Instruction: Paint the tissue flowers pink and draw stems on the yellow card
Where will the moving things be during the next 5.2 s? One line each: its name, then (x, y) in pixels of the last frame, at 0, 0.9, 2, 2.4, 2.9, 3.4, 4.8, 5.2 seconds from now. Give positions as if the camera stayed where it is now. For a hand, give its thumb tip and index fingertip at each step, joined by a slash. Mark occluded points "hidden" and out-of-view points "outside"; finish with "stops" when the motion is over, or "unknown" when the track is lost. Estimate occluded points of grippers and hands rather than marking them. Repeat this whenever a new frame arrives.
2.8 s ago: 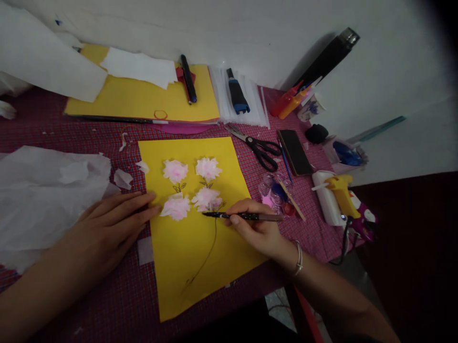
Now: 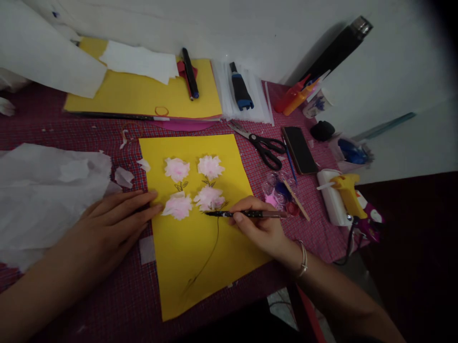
black brush pen with brown end: (245, 214) (259, 205) (268, 240) (265, 239) (266, 235) (267, 237) (270, 235) (268, 240)
right hand: (233, 215)/(230, 216) (249, 208)/(245, 203) (253, 236)/(253, 241) (249, 236)/(249, 239) (251, 233)/(250, 236) (251, 234)/(252, 238) (254, 231)/(255, 233) (250, 237)/(251, 239)

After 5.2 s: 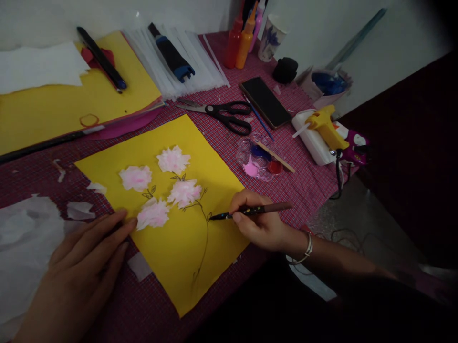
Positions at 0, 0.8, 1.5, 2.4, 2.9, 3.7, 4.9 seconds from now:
black brush pen with brown end: (250, 212) (252, 210) (265, 202) (224, 191) stops
left hand: (124, 248)/(137, 220) (122, 249)/(137, 221) (125, 248)/(137, 223) (121, 249)/(142, 222) (125, 250)/(143, 230) (124, 250)/(139, 223) (126, 251)/(140, 223)
right hand: (233, 215)/(234, 217) (235, 211)/(234, 215) (251, 205)/(242, 205) (208, 203)/(215, 197) (209, 200)/(215, 197) (208, 201)/(211, 201) (207, 205)/(212, 204)

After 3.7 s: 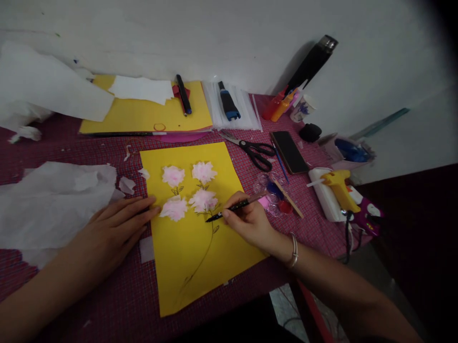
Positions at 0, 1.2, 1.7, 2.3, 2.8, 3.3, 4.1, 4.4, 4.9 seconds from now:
black brush pen with brown end: (237, 207) (236, 209) (236, 208) (238, 208) (235, 210) (238, 210) (242, 212) (244, 224) (242, 221)
right hand: (223, 212)/(226, 213) (222, 215)/(226, 216) (222, 213)/(225, 215) (221, 214)/(224, 213) (219, 217)/(221, 217) (223, 216)/(225, 217) (227, 217)/(228, 220) (229, 225)/(226, 229) (227, 224)/(226, 228)

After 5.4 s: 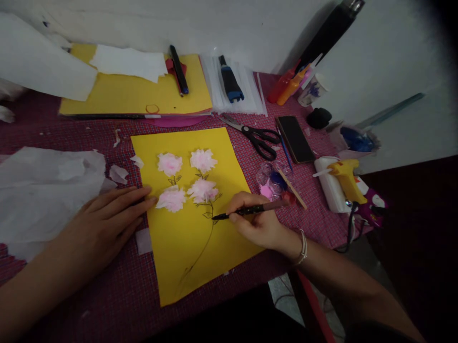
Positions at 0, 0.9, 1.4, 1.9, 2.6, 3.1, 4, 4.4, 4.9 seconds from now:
black brush pen with brown end: (248, 211) (276, 283) (259, 274) (249, 263) (228, 213) (219, 212) (218, 209) (218, 204) (216, 205)
right hand: (232, 214)/(231, 218) (245, 275)/(238, 277) (235, 263)/(234, 265) (229, 256)/(226, 258) (209, 212)/(209, 217) (205, 214)/(205, 217) (206, 211)/(206, 215) (206, 206)/(206, 208) (203, 207)/(202, 209)

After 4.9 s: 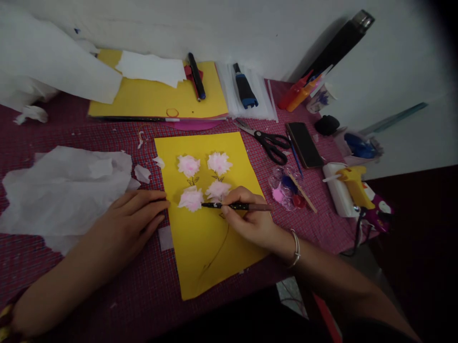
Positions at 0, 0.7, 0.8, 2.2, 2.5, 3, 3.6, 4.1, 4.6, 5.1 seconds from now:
black brush pen with brown end: (237, 206) (246, 219) (246, 222) (257, 228) (253, 231) (246, 216) (269, 193) (265, 200) (245, 211) (242, 208)
right hand: (224, 208)/(224, 209) (234, 223)/(235, 228) (235, 227)/(236, 232) (239, 229)/(240, 235) (238, 234)/(236, 234) (238, 217)/(232, 215) (263, 190)/(258, 190) (256, 197)/(256, 199) (234, 211)/(233, 213) (232, 209)/(231, 210)

